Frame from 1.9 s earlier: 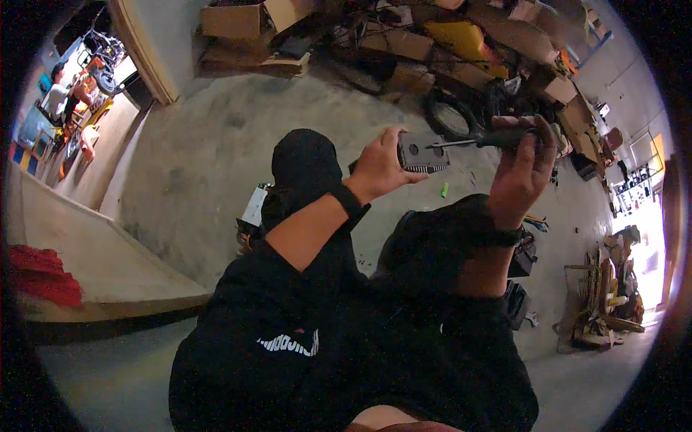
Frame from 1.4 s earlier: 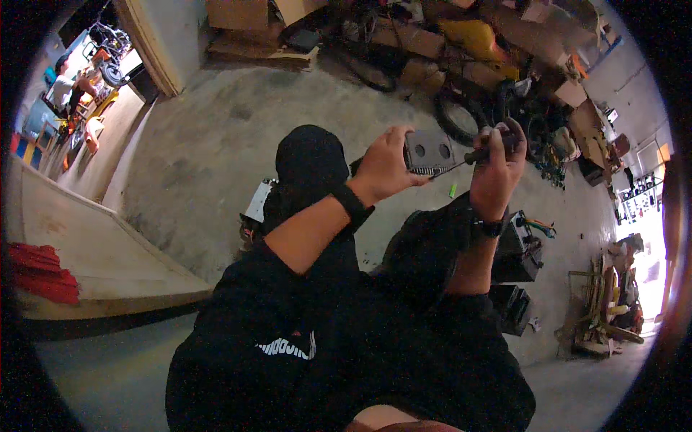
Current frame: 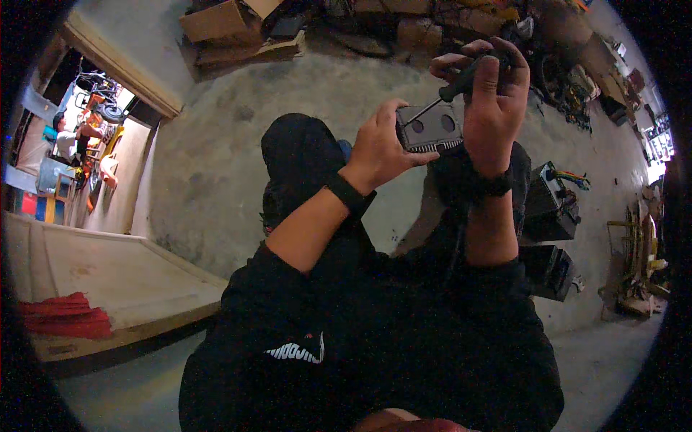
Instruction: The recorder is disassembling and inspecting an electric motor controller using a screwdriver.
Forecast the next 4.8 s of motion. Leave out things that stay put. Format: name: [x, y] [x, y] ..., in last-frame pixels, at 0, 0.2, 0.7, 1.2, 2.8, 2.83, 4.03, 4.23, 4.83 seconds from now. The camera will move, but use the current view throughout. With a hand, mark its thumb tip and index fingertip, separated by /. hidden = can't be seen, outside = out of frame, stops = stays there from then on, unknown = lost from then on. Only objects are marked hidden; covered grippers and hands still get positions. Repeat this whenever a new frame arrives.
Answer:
gray finned metal motor controller: [430, 126] [431, 130] [422, 134] [415, 124] [392, 105] [390, 105] [394, 109] [391, 109] [402, 113]
green-handled screwdriver: [447, 94] [448, 97] [445, 98] [446, 95] [476, 116] [475, 114] hidden hidden [477, 111]
left hand: [430, 154]/[400, 102] [429, 158]/[405, 104] [424, 159]/[405, 106] [427, 150]/[395, 101] [406, 129]/[358, 91] [405, 127]/[356, 91] [410, 134]/[364, 90] [406, 134]/[360, 91] [412, 140]/[370, 94]
right hand: [486, 57]/[484, 37] [486, 63]/[488, 44] [472, 65]/[477, 45] [425, 95]/[436, 82] [458, 77]/[466, 78] [466, 74]/[472, 78] [407, 232]/[405, 229] [404, 224]/[402, 221] [473, 83]/[478, 83]

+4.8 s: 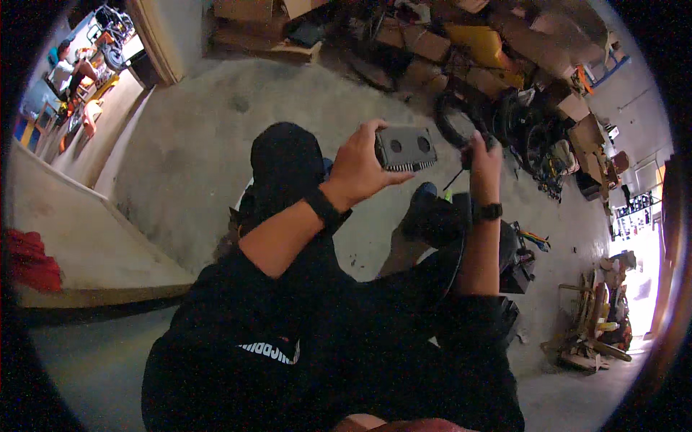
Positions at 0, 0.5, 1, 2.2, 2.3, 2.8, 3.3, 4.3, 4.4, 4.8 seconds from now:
gray finned metal motor controller: [407, 148] [417, 166] [413, 171] [409, 164] stops
green-handled screwdriver: [466, 163] [472, 142] [454, 142] [438, 129] [440, 127] [439, 128] [442, 128] [436, 127] [437, 129] [436, 133]
left hand: [408, 174]/[383, 123] [411, 194]/[394, 125] [408, 194]/[399, 123] [406, 189]/[391, 136] [409, 192]/[389, 134] [405, 190]/[389, 136] stops
right hand: [470, 138]/[474, 139] [496, 128]/[529, 121] [475, 128]/[508, 117] [465, 116]/[483, 102] [465, 119]/[479, 101] [469, 119]/[477, 104] [469, 118]/[481, 104] [460, 117]/[471, 104] stops

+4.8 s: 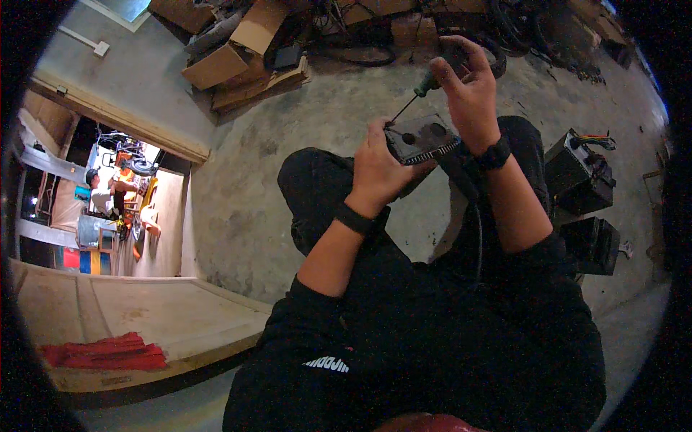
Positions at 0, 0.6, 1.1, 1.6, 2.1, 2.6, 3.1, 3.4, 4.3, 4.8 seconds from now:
gray finned metal motor controller: [422, 138] [418, 138] [421, 139] [423, 144] [415, 150] [416, 155] [417, 155] [419, 156] stops
green-handled screwdriver: [423, 90] [423, 88] [423, 83] [458, 96] [420, 117] [415, 123] [414, 121] [416, 122] [414, 126] [412, 127]
left hand: [429, 163]/[388, 119] [428, 163]/[385, 121] [425, 163]/[389, 120] [430, 168]/[394, 125] [428, 166]/[383, 112] [433, 175]/[379, 101] stops
right hand: [431, 62]/[443, 37] [441, 55]/[443, 33] [437, 59]/[445, 30] [429, 74]/[429, 71] [408, 125]/[401, 111] [406, 135]/[401, 122] [407, 132]/[401, 120] [409, 134]/[403, 122] stops

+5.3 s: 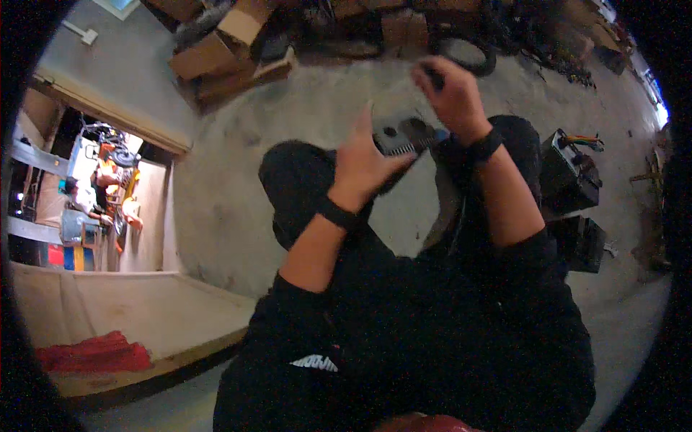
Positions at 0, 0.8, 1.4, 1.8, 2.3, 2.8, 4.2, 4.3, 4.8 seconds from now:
gray finned metal motor controller: [403, 133] [380, 119] [385, 124] [364, 110] [367, 86] [402, 62] [403, 106] [405, 105] [410, 108]
green-handled screwdriver: [435, 80] [454, 176] [458, 207] [450, 191] [433, 159] [449, 108] [501, 20] [500, 20] [456, 28]
left hand: [407, 156]/[366, 99] [396, 142]/[350, 105] [399, 147]/[358, 108] [387, 135]/[329, 104] [391, 107]/[322, 86] [424, 132]/[413, 49] [423, 157]/[361, 78] [424, 157]/[360, 77] [428, 156]/[370, 73]
right hand: [408, 76]/[413, 69] [432, 225]/[433, 225] [431, 224]/[427, 224] [421, 123]/[411, 138] [427, 95]/[414, 120] [438, 61]/[419, 84] [526, 6]/outside [525, 3]/outside [457, 10]/outside

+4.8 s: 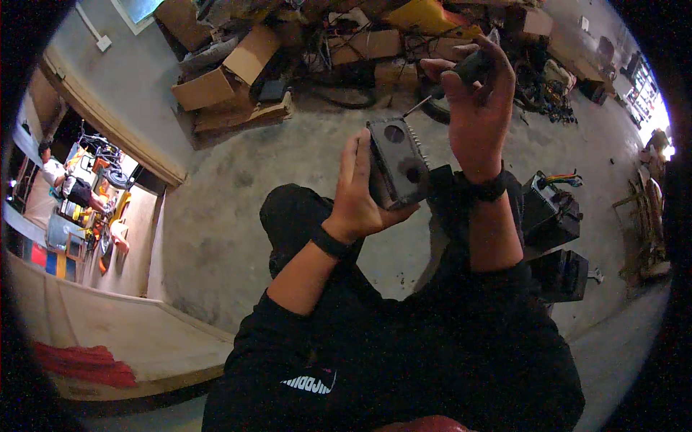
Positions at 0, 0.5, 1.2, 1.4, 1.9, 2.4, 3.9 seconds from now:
gray finned metal motor controller: [398, 161] [399, 162] [404, 165] [405, 167] [411, 172] [407, 175] [407, 177]
green-handled screwdriver: [441, 90] [436, 92] [432, 96] [434, 96] [430, 103] [434, 105] [440, 105]
left hand: [413, 204]/[365, 129] [412, 206]/[368, 130] [413, 206]/[377, 131] [412, 205]/[379, 132] [415, 209]/[391, 138] [412, 212]/[391, 143] [412, 217]/[386, 145]
right hand: [443, 73]/[479, 39] [435, 78]/[463, 39] [430, 81]/[451, 45] [426, 82]/[445, 46] [431, 85]/[434, 53] [432, 89]/[439, 55] [440, 87]/[454, 51]

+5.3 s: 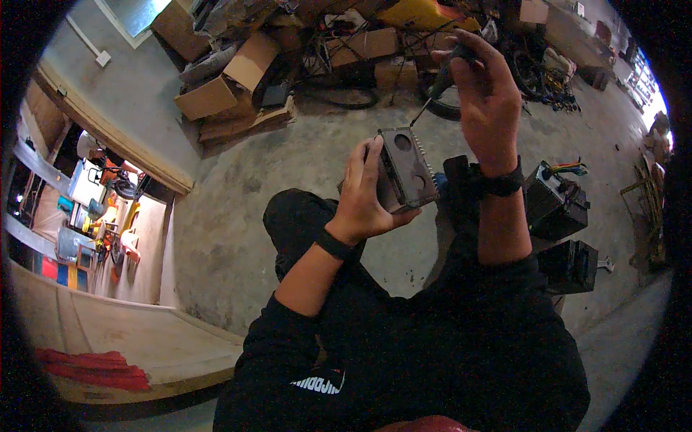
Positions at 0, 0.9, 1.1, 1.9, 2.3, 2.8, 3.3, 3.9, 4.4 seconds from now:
gray finned metal motor controller: [404, 167] [342, 147] [342, 157] [354, 210] [357, 209] [363, 208] [365, 206] [360, 162] [392, 158]
green-handled screwdriver: [437, 90] [422, 162] [412, 205] [422, 249] [421, 247] [421, 249] [419, 250] [416, 241] [463, 68]
left hand: [414, 210]/[379, 138] [374, 162]/[303, 127] [374, 163]/[308, 126] [377, 165]/[311, 120] [382, 172]/[312, 122] [379, 165]/[308, 123] [384, 168]/[313, 124] [388, 177]/[324, 121] [412, 199]/[358, 132]
right hand: [450, 62]/[457, 38] [424, 133]/[424, 122] [407, 185]/[410, 176] [419, 244]/[422, 241] [420, 240]/[422, 238] [421, 240]/[423, 238] [416, 242]/[421, 240] [421, 230]/[423, 229] [494, 68]/[489, 70]

